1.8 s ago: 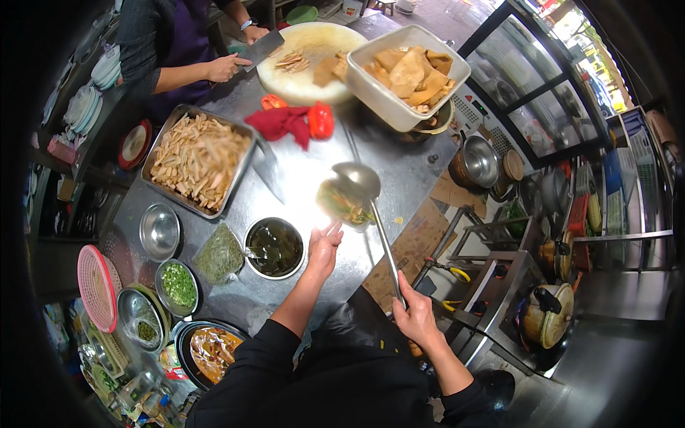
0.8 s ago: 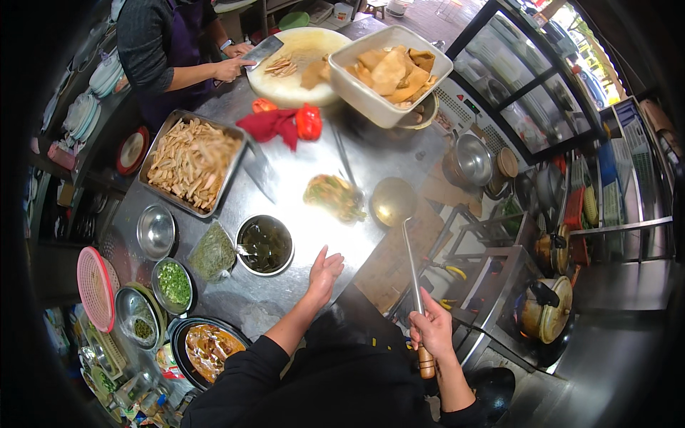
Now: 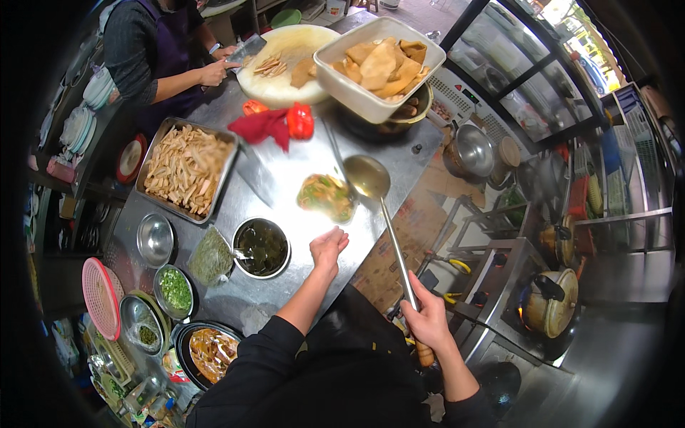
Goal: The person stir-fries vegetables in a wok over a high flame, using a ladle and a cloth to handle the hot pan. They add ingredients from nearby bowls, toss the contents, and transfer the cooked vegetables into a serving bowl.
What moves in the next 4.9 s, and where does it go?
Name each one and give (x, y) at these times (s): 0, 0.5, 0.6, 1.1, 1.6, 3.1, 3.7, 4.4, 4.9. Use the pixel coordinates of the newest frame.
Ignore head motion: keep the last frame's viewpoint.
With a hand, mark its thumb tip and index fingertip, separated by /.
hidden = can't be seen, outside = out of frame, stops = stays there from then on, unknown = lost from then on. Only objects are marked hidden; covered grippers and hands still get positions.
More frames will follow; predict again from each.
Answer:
long steel ladle with wooden handle: (394, 238) (365, 233) (365, 234) (395, 262) (476, 400) (445, 419) (466, 408) (445, 427) (443, 426)
large black wok: (497, 385) (497, 385) (497, 385) (497, 385) (497, 385) (486, 413) (480, 412) (481, 419) (469, 407)
pale folded cloth: hidden hidden hidden hidden (446, 412) (445, 391) (441, 386) (454, 393) (427, 376)
left hand: (341, 232)/(339, 229) (337, 234)/(333, 230) (340, 243)/(337, 238) (362, 284)/(365, 289) (436, 337)/(430, 341) (439, 389)/(431, 388) (439, 385)/(433, 383) (449, 396)/(450, 391) (429, 377)/(427, 376)
right hand: (407, 303)/(413, 273) (390, 297)/(390, 267) (389, 298)/(389, 269) (399, 329)/(403, 296) (438, 421)/(454, 412) outside/(433, 427) outside/(452, 423) outside outside

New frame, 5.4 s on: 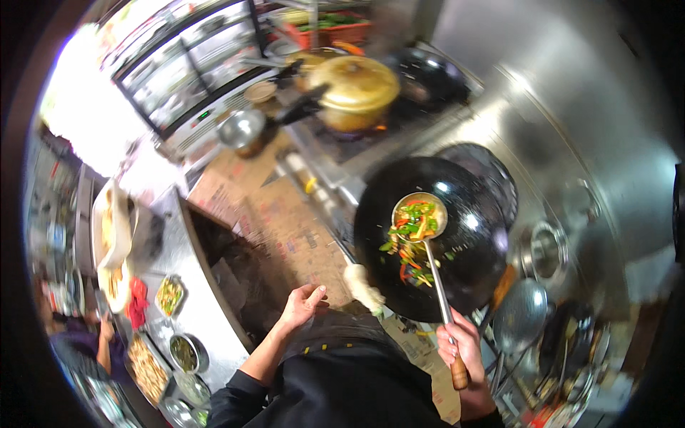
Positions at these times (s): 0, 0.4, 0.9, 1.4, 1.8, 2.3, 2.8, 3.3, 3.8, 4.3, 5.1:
long steel ladle with wooden handle: (436, 276) (275, 256) (178, 277) (176, 278) (174, 280) (176, 276) (175, 272) (191, 258) (458, 242) (446, 281) (454, 289)
pale folded cloth: (363, 289) (363, 289) (363, 289) (363, 289) (363, 289) (363, 289) (363, 289) (363, 289) (363, 289) (369, 289) (366, 271)
left hand: (326, 288)/(329, 294) (277, 301)/(281, 300) (244, 334)/(236, 323) (240, 335)/(233, 323) (240, 334)/(233, 323) (243, 335)/(236, 323) (246, 336)/(237, 323) (245, 337)/(237, 324) (304, 290)/(311, 293) (367, 277)/(368, 278) (364, 268)/(361, 268)
right hand: (450, 325)/(443, 304) (324, 308)/(313, 281) (196, 276)/(191, 264) (191, 278)/(185, 266) (194, 284)/(182, 273) (199, 286)/(185, 271) (199, 283)/(187, 268) (216, 274)/(215, 258) (465, 307)/(474, 275) (455, 326)/(458, 304) (466, 335)/(468, 310)

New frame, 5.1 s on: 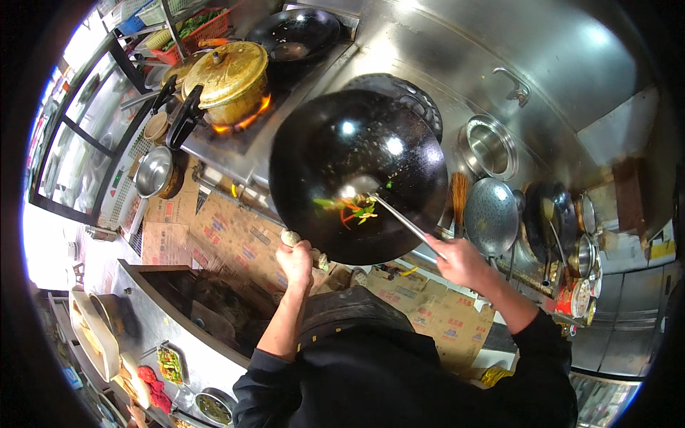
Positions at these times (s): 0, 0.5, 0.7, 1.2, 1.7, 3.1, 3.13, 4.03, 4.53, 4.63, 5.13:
long steel ladle with wooden handle: (404, 219) (392, 232) (374, 243) (420, 229) (376, 253) (411, 228) (418, 229) (384, 242) (440, 223) (427, 230) (385, 226)
large black wok: (359, 178) (364, 170) (365, 169) (374, 176) (374, 174) (395, 177) (397, 177) (405, 172) (414, 173) (412, 171) (371, 174)
pale folded cloth: (303, 247) (300, 235) (300, 232) (296, 233) (300, 232) (299, 231) (300, 230) (303, 229) stops
left hand: (306, 244)/(302, 245) (312, 235)/(301, 228) (316, 235)/(300, 227) (308, 234)/(299, 227) (318, 235)/(301, 229) (316, 235)/(302, 228) (318, 235)/(303, 228) (324, 237)/(304, 230) stops
right hand: (441, 258)/(429, 234) (411, 274)/(403, 259) (426, 285)/(407, 274) (437, 263)/(432, 242) (437, 300)/(415, 289) (439, 267)/(426, 251) (438, 269)/(430, 251) (433, 297)/(409, 278) (443, 257)/(443, 238) (432, 268)/(434, 249) (444, 270)/(421, 263)

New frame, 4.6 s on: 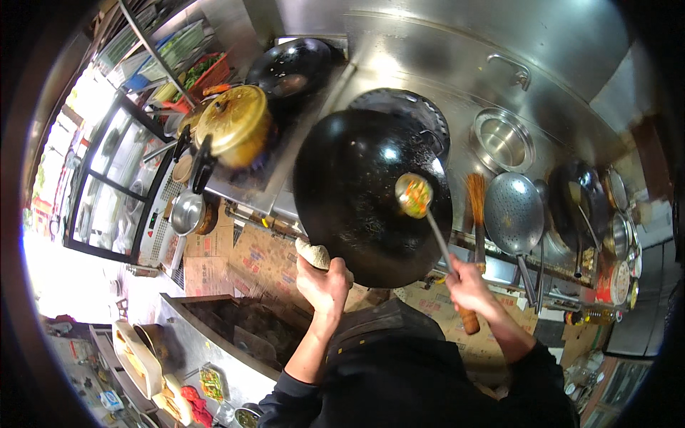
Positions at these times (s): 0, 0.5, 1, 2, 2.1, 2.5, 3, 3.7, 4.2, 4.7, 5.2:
long steel ladle with wooden handle: (440, 240) (391, 243) (407, 263) (237, 317) (228, 337) (205, 367) (202, 370) (202, 374) stops
large black wok: (372, 198) (365, 200) (366, 202) (355, 186) (361, 192) stops
left hand: (335, 259)/(319, 253) (335, 257)/(317, 254) (338, 260)/(319, 257) (324, 283)/(324, 284) (297, 303)/(298, 300) (252, 368)/(254, 365) (237, 367)/(240, 365) (237, 367)/(240, 365) (243, 361)/(243, 358) (239, 353)/(237, 351) (231, 351)/(233, 352)
right hand: (448, 278)/(451, 257) (454, 280)/(430, 275) (442, 301)/(431, 282) (275, 331)/(268, 310) (253, 343)/(246, 327) (216, 365)/(208, 355) (208, 364)/(197, 362) (211, 370)/(201, 369) stops

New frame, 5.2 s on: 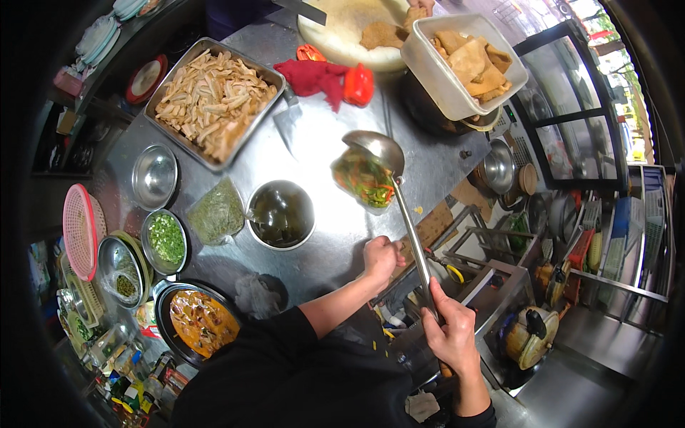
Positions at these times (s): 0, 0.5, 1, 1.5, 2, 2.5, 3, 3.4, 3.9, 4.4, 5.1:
long steel ladle with wooden handle: (412, 235) (407, 242) (424, 257) (423, 260) (413, 251) (404, 241) (432, 249) (468, 315) outside outside outside
large black wok: (444, 414) (444, 414) (444, 414) (444, 414) (444, 414) (444, 414) (444, 414) (444, 414) (444, 414) (429, 422) outside
pale folded cloth: hidden hidden hidden hidden hidden hidden hidden hidden (406, 381) (419, 383) (451, 411)
left hand: (398, 241)/(397, 249) (424, 240)/(436, 251) (407, 254)/(416, 262) (371, 220)/(375, 208) (373, 179)/(378, 168) (364, 184)/(373, 170) (356, 249)/(351, 252) (376, 277)/(368, 280) (420, 356)/(417, 350) (432, 374)/(429, 372) (455, 406)/(453, 397)
right hand: (431, 313)/(437, 282) (415, 323)/(426, 298) (426, 333)/(435, 305) (420, 333)/(430, 304) (409, 319)/(424, 290) (407, 314)/(418, 286) (420, 325)/(434, 295) (448, 369)/(453, 349) outside outside outside

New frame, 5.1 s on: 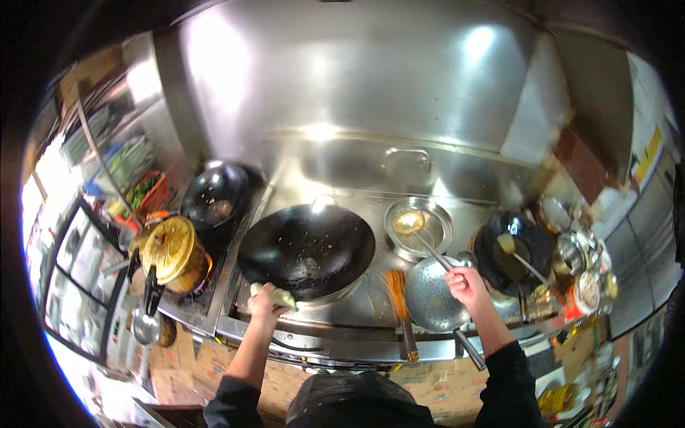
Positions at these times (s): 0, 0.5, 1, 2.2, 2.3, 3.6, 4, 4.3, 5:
long steel ladle with wooden handle: (432, 253) (357, 283) (462, 312) (453, 323) stops
pale folded cloth: (275, 296) (301, 299) (292, 297) (288, 302) stops
steel water basin: (418, 229) (418, 229) (418, 229) (418, 229) (418, 229) (413, 217) (399, 219) (386, 219) (394, 218)
left hand: (275, 284)/(274, 289) (304, 293)/(310, 297) (291, 291)/(292, 294) (362, 368)/(355, 367) (363, 364)/(356, 363) outside outside outside outside
right hand: (455, 270)/(455, 272) (436, 324)/(430, 303) (500, 347)/(510, 349) (447, 243)/(449, 249) (447, 232)/(449, 236) (432, 203)/(441, 208) (414, 206)/(423, 208) (397, 223)/(407, 211) (419, 221)/(426, 205)

